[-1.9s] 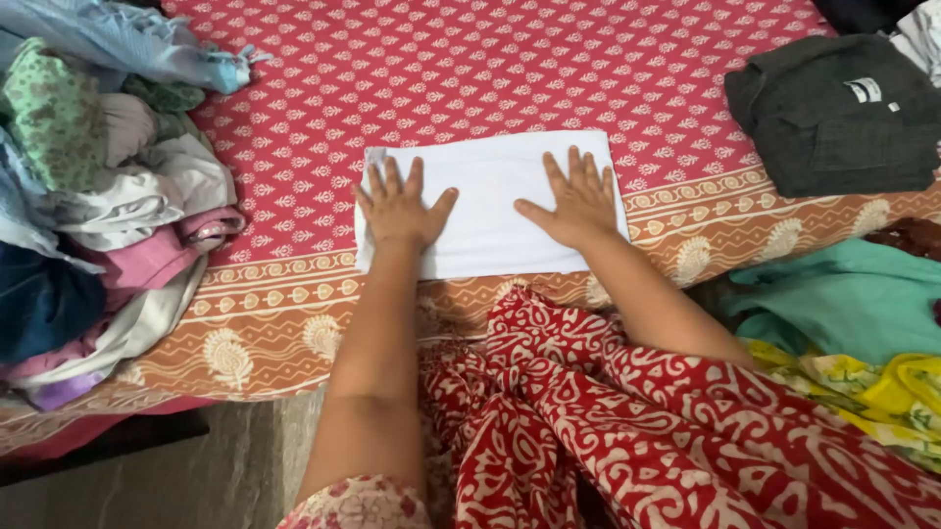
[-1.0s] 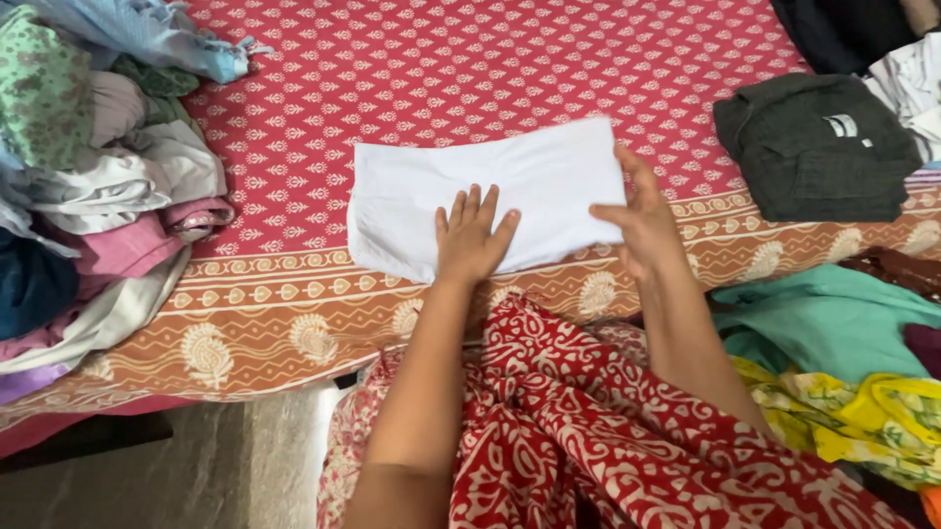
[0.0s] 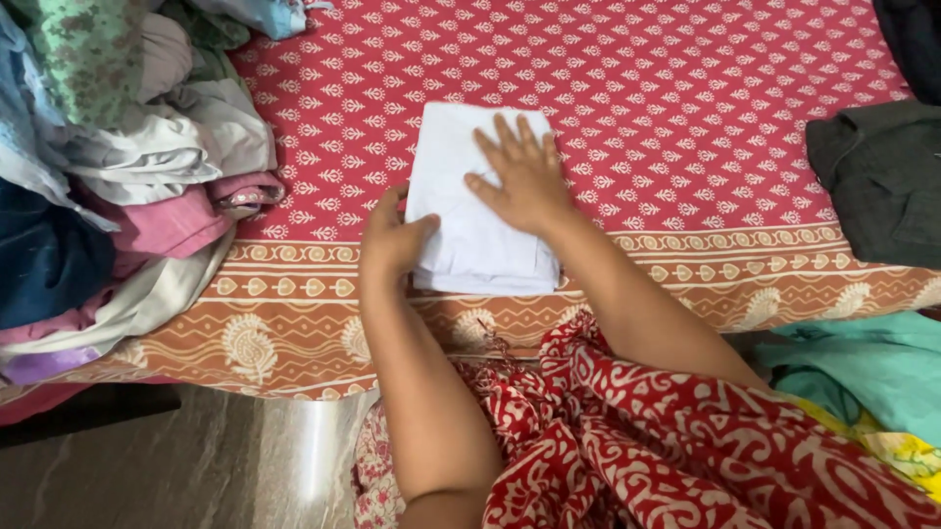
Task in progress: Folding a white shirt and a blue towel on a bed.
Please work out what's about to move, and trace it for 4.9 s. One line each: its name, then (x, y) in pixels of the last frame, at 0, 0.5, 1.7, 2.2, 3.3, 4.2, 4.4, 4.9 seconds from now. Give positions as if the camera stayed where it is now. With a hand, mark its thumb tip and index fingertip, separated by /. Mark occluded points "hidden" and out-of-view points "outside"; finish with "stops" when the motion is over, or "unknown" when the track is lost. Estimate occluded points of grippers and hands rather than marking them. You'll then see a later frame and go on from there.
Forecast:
white collared shirt: (482, 198) (479, 209) (619, 196) (668, 242) (580, 230) (578, 246) (584, 247) (590, 245)
left hand: (436, 218)/(416, 187) (431, 236)/(412, 215) (578, 196)/(523, 161) (595, 238)/(569, 155) (555, 238)/(545, 141) (537, 151)/(539, 169) (544, 165)/(541, 174) (553, 161)/(528, 161)
right hand: (466, 176)/(477, 130) (457, 196)/(458, 156) (651, 176)/(646, 141) (735, 182)/(718, 130) (589, 172)/(572, 148) (588, 172)/(593, 162) (601, 168)/(611, 157) (582, 161)/(582, 171)

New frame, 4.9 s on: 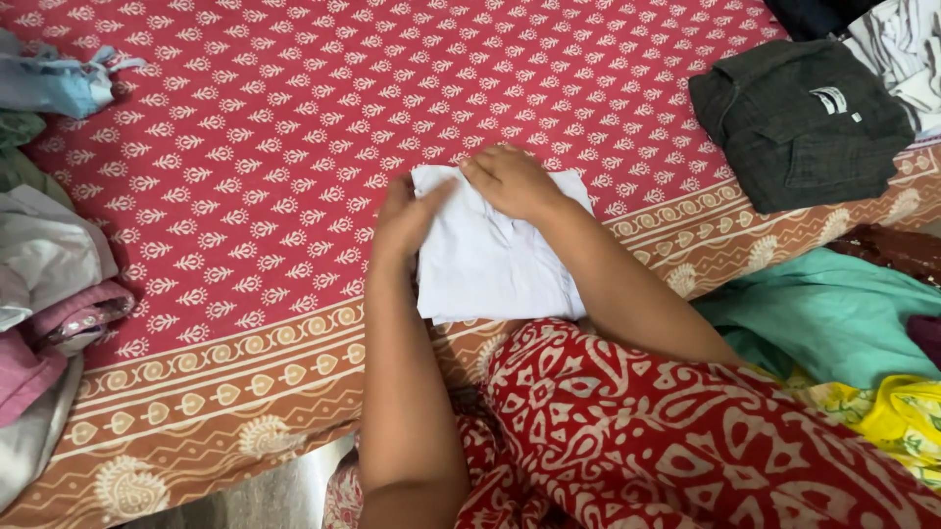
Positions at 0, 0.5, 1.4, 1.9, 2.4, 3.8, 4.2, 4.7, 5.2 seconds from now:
white collared shirt: (496, 247) (512, 234) (512, 230) (492, 132) (457, 204) (466, 190) (463, 188) (449, 195) (438, 196)
left hand: (434, 171)/(413, 171) (460, 204)/(417, 197) (481, 213)/(398, 182) (415, 205)/(393, 149) (398, 245)/(396, 225) (465, 213)/(444, 195) (447, 185)/(437, 190) (436, 206)/(428, 199) (431, 270)/(430, 233)
right hand: (465, 163)/(471, 171) (543, 156)/(542, 154) (528, 187)/(533, 160) (583, 191)/(591, 150) (529, 251)/(519, 234) (479, 238)/(486, 230) (466, 259)/(467, 222) (472, 256)/(458, 231) (466, 279)/(446, 230)

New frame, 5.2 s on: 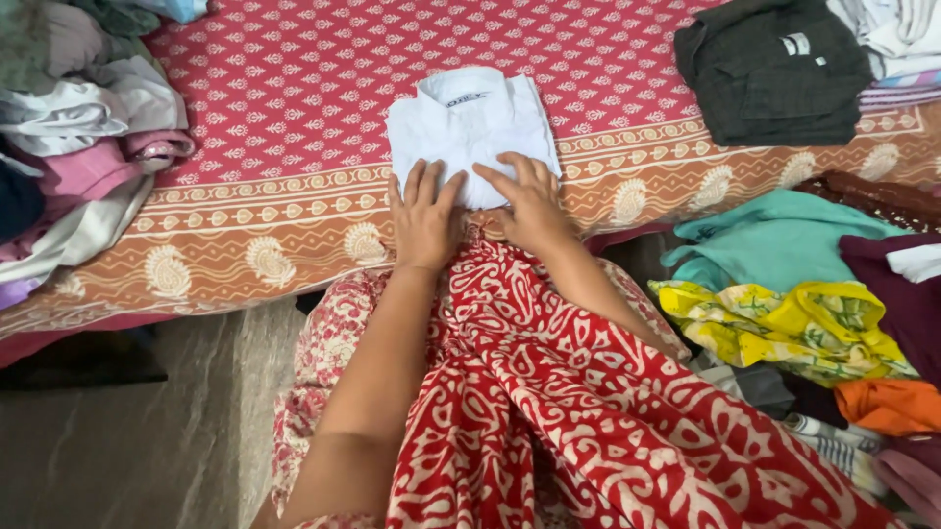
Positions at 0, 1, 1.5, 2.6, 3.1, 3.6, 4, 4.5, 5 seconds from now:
white collared shirt: (470, 141) (483, 139) (479, 152) (473, 154) (472, 155) (485, 146) (485, 152) (490, 165) (478, 156)
left hand: (460, 207)/(462, 173) (358, 177)/(305, 170) (480, 171)/(491, 164) (498, 220)/(507, 203) (516, 199)/(520, 191) (521, 179)/(493, 142) (480, 171)/(504, 155) (485, 185)/(503, 172) (502, 178)/(504, 161)
right hand: (488, 216)/(473, 168) (526, 167)/(505, 168) (576, 175)/(557, 185) (521, 208)/(527, 197) (525, 209)/(526, 198) (523, 208)/(536, 200) stops

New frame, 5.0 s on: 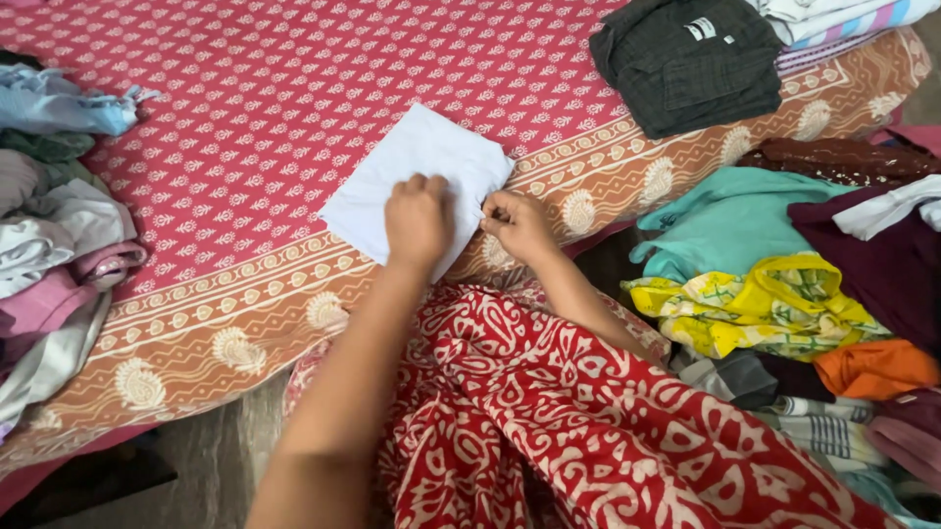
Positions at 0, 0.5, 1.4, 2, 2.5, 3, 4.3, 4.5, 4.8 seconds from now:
white collared shirt: (418, 185) (421, 194) (434, 204) (431, 215) (427, 210) (433, 210) (448, 233) (445, 225) (449, 221)
left hand: (445, 201)/(444, 185) (469, 259)/(440, 197) (346, 233)/(357, 251) (377, 239)/(340, 221) (427, 211)/(424, 223) (440, 219)/(419, 190) (350, 235)/(343, 227) (380, 229)/(368, 256) (404, 227)/(387, 240)
right hand: (481, 225)/(485, 218) (497, 208)/(486, 222) (467, 267)/(416, 241) (480, 241)/(476, 226) (488, 251)/(475, 222) (460, 206)/(449, 181) (464, 188)/(469, 158) (489, 165)/(502, 153) (468, 180)/(482, 189)

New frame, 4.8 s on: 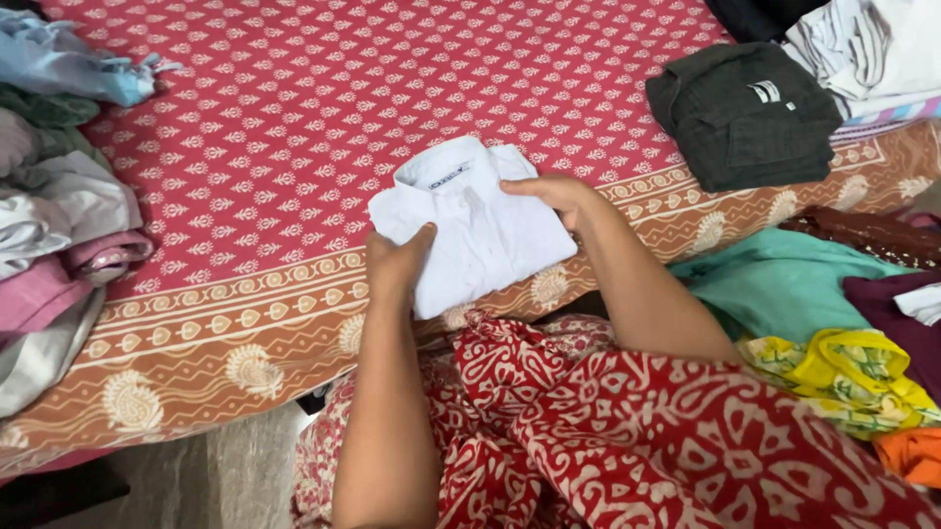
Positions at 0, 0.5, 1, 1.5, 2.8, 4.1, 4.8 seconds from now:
white collared shirt: (470, 225) (554, 143) (777, 102) (774, 98) (768, 88) (694, 124) (694, 124)
left hand: (434, 227)/(407, 237) (419, 183)/(426, 160) (464, 206)/(466, 198) (452, 210)/(461, 206) (676, 89)/(675, 76) (375, 250)/(357, 234) (34, 185)/outside
right hand: (501, 186)/(507, 196) (611, 145)/(591, 139) (798, 130)/(796, 129) (839, 93)/outside (724, 90)/(741, 76) (608, 182)/(655, 145) (458, 248)/(487, 196)

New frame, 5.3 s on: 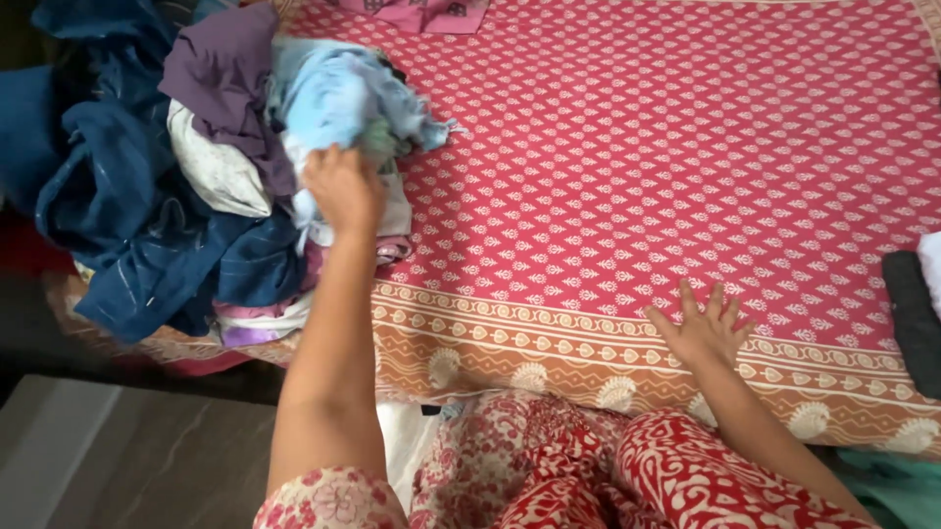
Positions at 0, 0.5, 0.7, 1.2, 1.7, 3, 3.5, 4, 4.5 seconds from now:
light blue fringed towel: (338, 103) (491, 197) (501, 203) (608, 252) (654, 277) (732, 209) (714, 184) (559, 264) (572, 268)
purple garment: (228, 85) (228, 85) (228, 85) (396, 142) (434, 110) hidden hidden hidden (220, 160)
green floral garment: (376, 140) (376, 140) (376, 140) (376, 140) (376, 140) (347, 69) (361, 52) (393, 114) (393, 114)
light grey garment: (218, 169) (218, 169) (218, 169) (506, 225) (548, 192) (298, 125) (334, 115) (373, 225) (373, 225)
left hand: (365, 164)/(356, 156) (671, 375)/(685, 348) (581, 305)/(582, 298) (441, 229)/(441, 152) (485, 247)/(484, 175) (233, 152)/(205, 115) (268, 144)/(198, 85) (558, 242)/(558, 235) (589, 236)/(599, 231)
right hand: (645, 306)/(685, 277) (628, 269)/(618, 274) (631, 279)/(615, 265) (723, 286)/(779, 267) (594, 261)/(593, 247) (730, 278)/(744, 269) (733, 237)/(733, 233) (576, 353)/(569, 322) (607, 268)/(655, 231)

